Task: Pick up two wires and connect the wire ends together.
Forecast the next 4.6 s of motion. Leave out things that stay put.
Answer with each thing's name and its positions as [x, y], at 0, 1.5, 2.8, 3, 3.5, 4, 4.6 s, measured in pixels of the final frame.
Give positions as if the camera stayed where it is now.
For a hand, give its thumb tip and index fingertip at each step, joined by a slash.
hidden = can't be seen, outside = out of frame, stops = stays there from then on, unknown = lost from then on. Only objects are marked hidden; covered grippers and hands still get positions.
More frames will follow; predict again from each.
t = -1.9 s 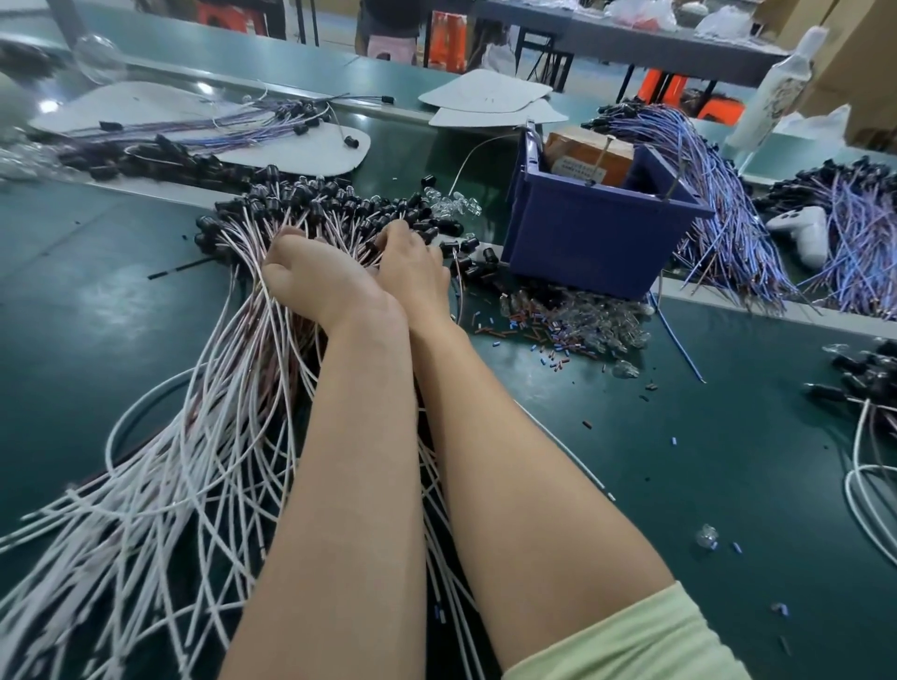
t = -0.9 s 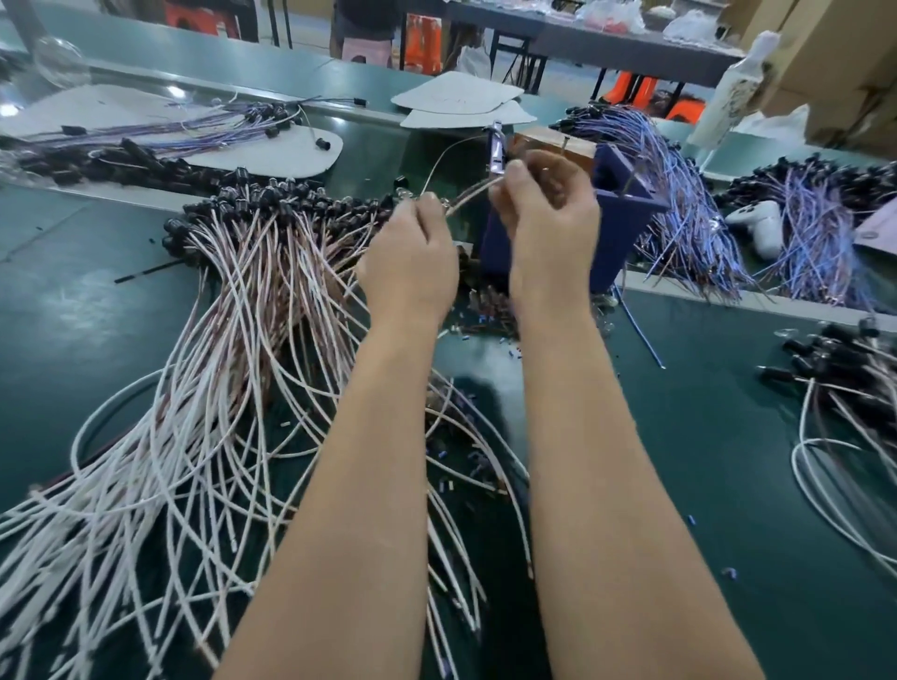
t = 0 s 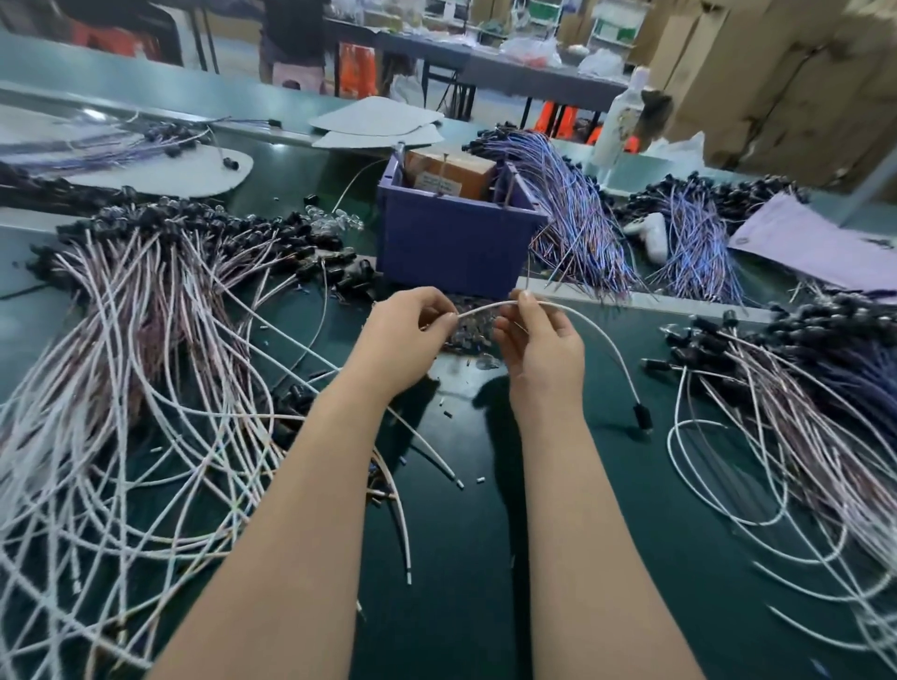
white and brown wire pair with black bulb socket: [540, 303] [460, 362] [469, 384] [463, 371] [463, 381] [487, 342] [456, 262]
left hand: [455, 312]/[459, 320] [347, 276]/[349, 256] [476, 316]/[477, 338] [405, 266]/[417, 294] [394, 285]/[411, 303] [386, 264]/[399, 257] [404, 226]/[415, 225]
right hand: [519, 294]/[513, 295] [494, 343]/[508, 340] [502, 316]/[486, 310] [497, 300]/[477, 316] [480, 318]/[468, 328] [548, 305]/[536, 294] [462, 260]/[458, 249]

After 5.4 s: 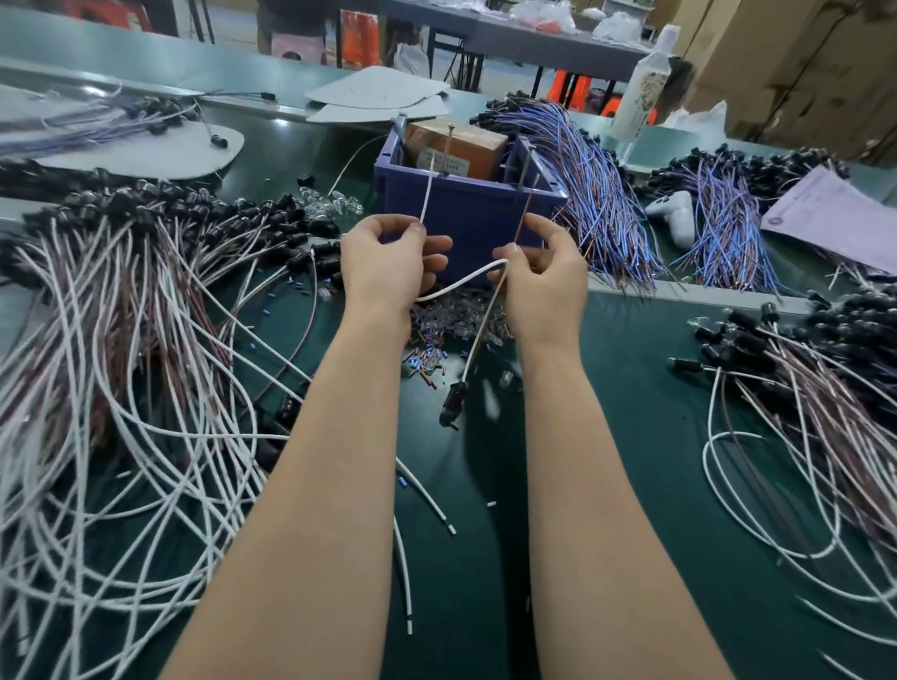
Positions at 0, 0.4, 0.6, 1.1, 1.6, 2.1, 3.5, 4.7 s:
white and brown wire pair with black bulb socket: [491, 266] [490, 267] [489, 267] [490, 266] [497, 291] [490, 293] [509, 270] [505, 269]
left hand: [412, 226]/[416, 220] [426, 225]/[431, 220] [428, 225]/[432, 219] [432, 226]/[437, 224] [461, 230]/[468, 237] [435, 222]/[436, 225] [413, 231]/[424, 230] [421, 232]/[433, 232]
right hand: [514, 248]/[521, 217] [510, 245]/[512, 211] [509, 244]/[511, 210] [511, 246]/[510, 213] [476, 262]/[462, 267] [469, 274]/[459, 285] [538, 243]/[539, 237] [521, 237]/[522, 212]

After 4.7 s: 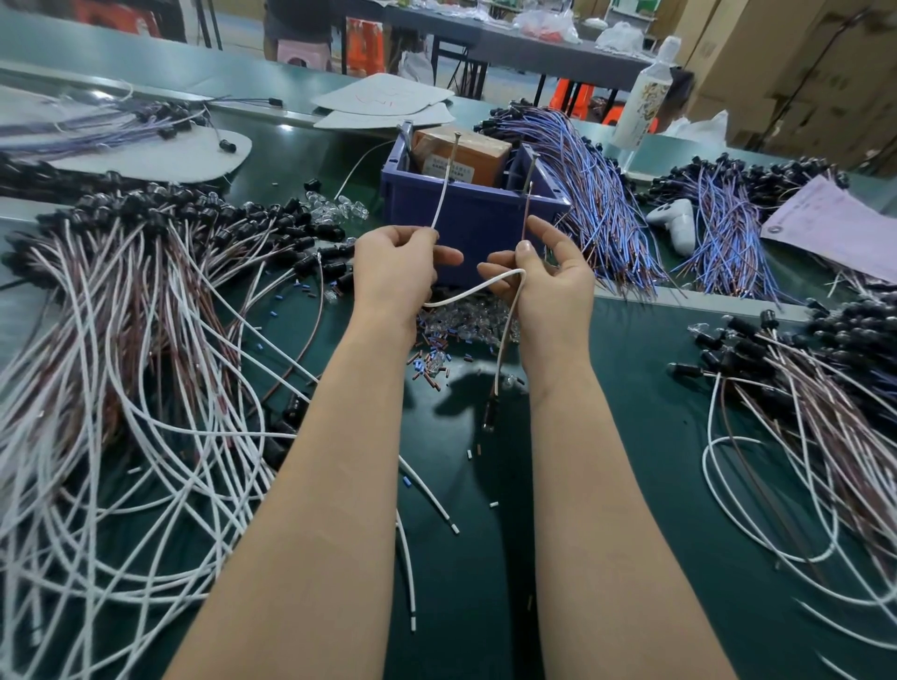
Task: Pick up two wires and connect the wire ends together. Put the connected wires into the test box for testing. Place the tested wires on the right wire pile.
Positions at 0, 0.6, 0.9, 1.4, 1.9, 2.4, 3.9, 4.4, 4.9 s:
white and brown wire pair with black bulb socket: [507, 275] [506, 275] [507, 275] [511, 279] [557, 318] [747, 351] hidden hidden hidden
left hand: [426, 237]/[437, 238] [430, 236]/[441, 236] [432, 238]/[441, 237] [443, 236]/[453, 236] [462, 182]/[474, 176] [755, 150]/[729, 219] [610, 248]/[622, 256] [181, 208]/[174, 195] [411, 235]/[443, 269]
right hand: [523, 243]/[524, 219] [520, 242]/[521, 215] [521, 242]/[520, 217] [523, 242]/[497, 244] [554, 364]/[526, 354] [846, 328]/[804, 361] [646, 307]/[642, 297] [259, 322]/[253, 334] [446, 282]/[437, 286]

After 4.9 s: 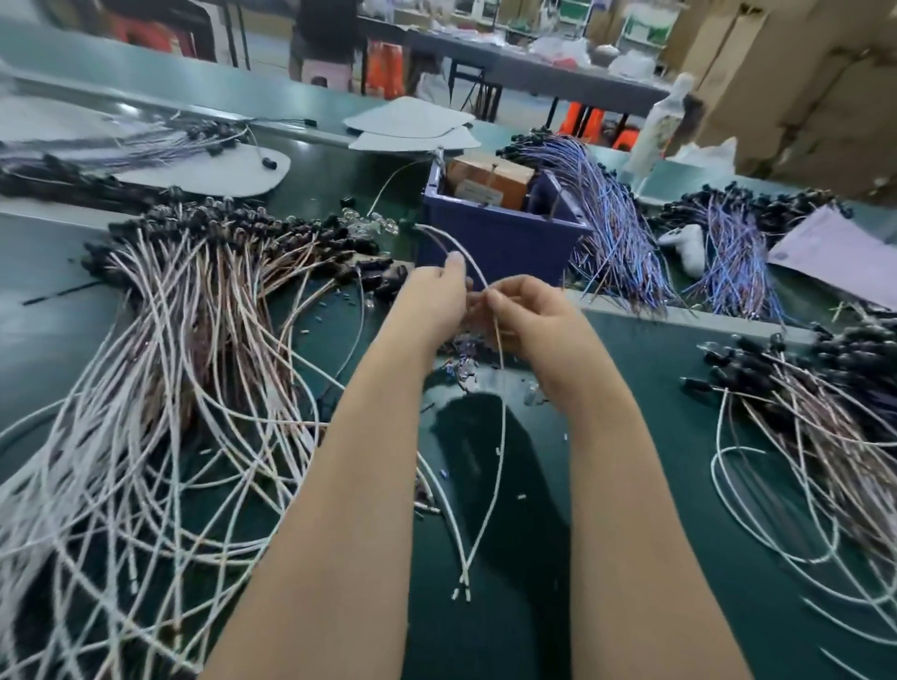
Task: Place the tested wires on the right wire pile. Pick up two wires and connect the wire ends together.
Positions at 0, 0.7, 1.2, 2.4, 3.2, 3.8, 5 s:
white and brown wire pair with black bulb socket: [493, 308] [529, 331] [525, 340] [558, 304] [568, 302] [588, 311] [578, 285]
left hand: [454, 253]/[479, 285] [522, 303]/[540, 301] [506, 321]/[513, 340] [520, 313]/[525, 328] [499, 278]/[488, 323] [492, 296]/[498, 320] [421, 254]/[412, 250]
right hand: [485, 297]/[478, 300] [541, 305]/[529, 308] [549, 314]/[544, 324] [589, 301]/[584, 303] [610, 303]/[601, 302] [644, 320]/[640, 322] [621, 314]/[610, 314]

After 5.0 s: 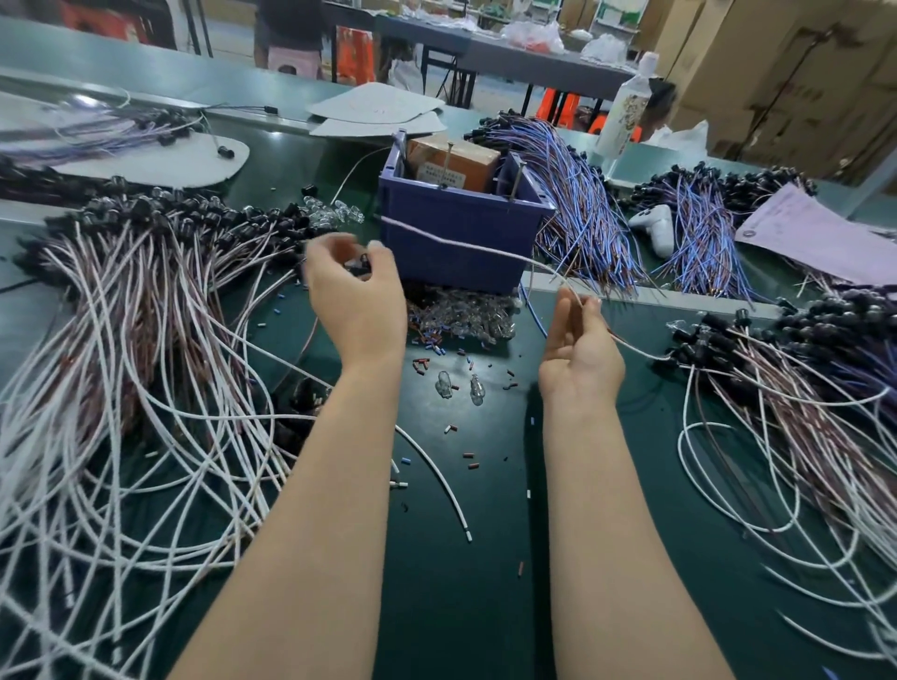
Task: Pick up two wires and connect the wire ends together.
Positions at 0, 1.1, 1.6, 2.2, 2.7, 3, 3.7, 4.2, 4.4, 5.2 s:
white and brown wire pair with black bulb socket: [540, 266] [440, 288] [453, 348] [444, 383] [445, 413] [445, 419] [444, 435] [429, 376] [400, 357] [434, 344]
left hand: [374, 239]/[365, 235] [414, 254]/[438, 258] [313, 228]/[350, 233] [414, 231]/[436, 233] [411, 289]/[422, 306] [454, 308]/[451, 339] [457, 295]/[457, 309] [366, 184]/[373, 191] [354, 144]/[370, 145] [416, 251]/[433, 266]
right hand: [584, 295]/[572, 295] [460, 295]/[446, 317] [558, 288]/[560, 267] [525, 287]/[518, 280] [523, 297]/[525, 276] [510, 276]/[511, 271] [490, 276]/[488, 274] [518, 314]/[513, 321] [468, 305]/[469, 313] [501, 253]/[512, 233]

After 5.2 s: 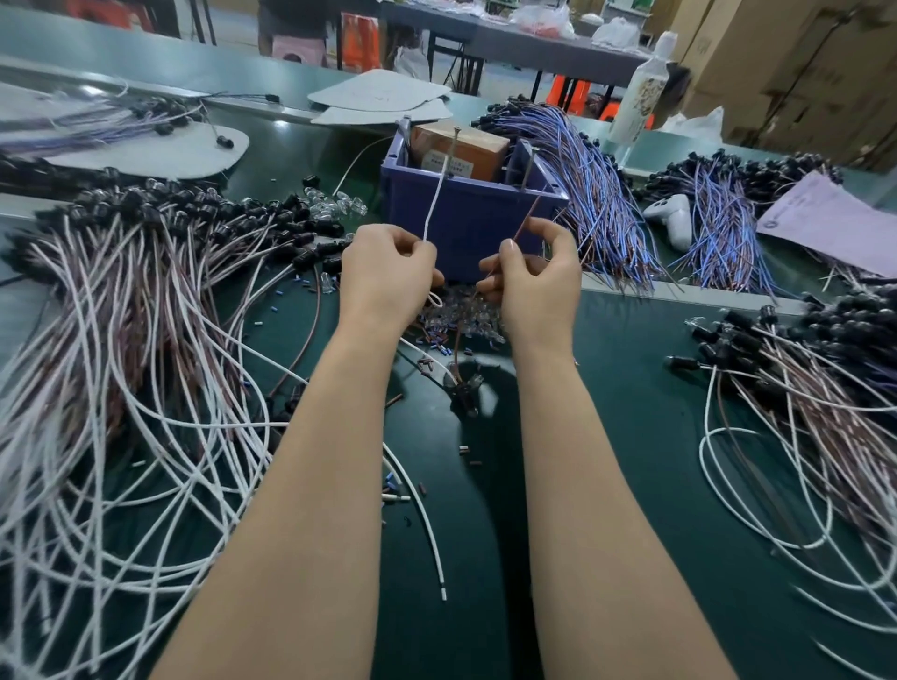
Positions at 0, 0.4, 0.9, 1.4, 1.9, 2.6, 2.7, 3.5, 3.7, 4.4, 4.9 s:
white and brown wire pair with black bulb socket: [439, 344] [443, 353] [442, 353] [445, 352] [444, 353] [446, 355] [446, 356] [434, 328] [432, 338] [447, 282] [450, 290]
left hand: [419, 244]/[438, 261] [424, 248]/[445, 268] [427, 252]/[448, 272] [431, 252]/[450, 270] [431, 253]/[449, 273] [424, 259]/[444, 278] [423, 259]/[443, 279] [393, 204]/[382, 189] [431, 204]/[438, 213] [481, 294]/[466, 286] [481, 290]/[481, 304]
right hand: [510, 246]/[522, 225] [514, 252]/[526, 219] [513, 251]/[527, 214] [514, 250]/[526, 212] [511, 250]/[520, 209] [509, 251]/[517, 210] [510, 251]/[518, 210] [465, 283]/[460, 285] [459, 396]/[496, 395] [482, 288]/[474, 290] [486, 281]/[487, 299]

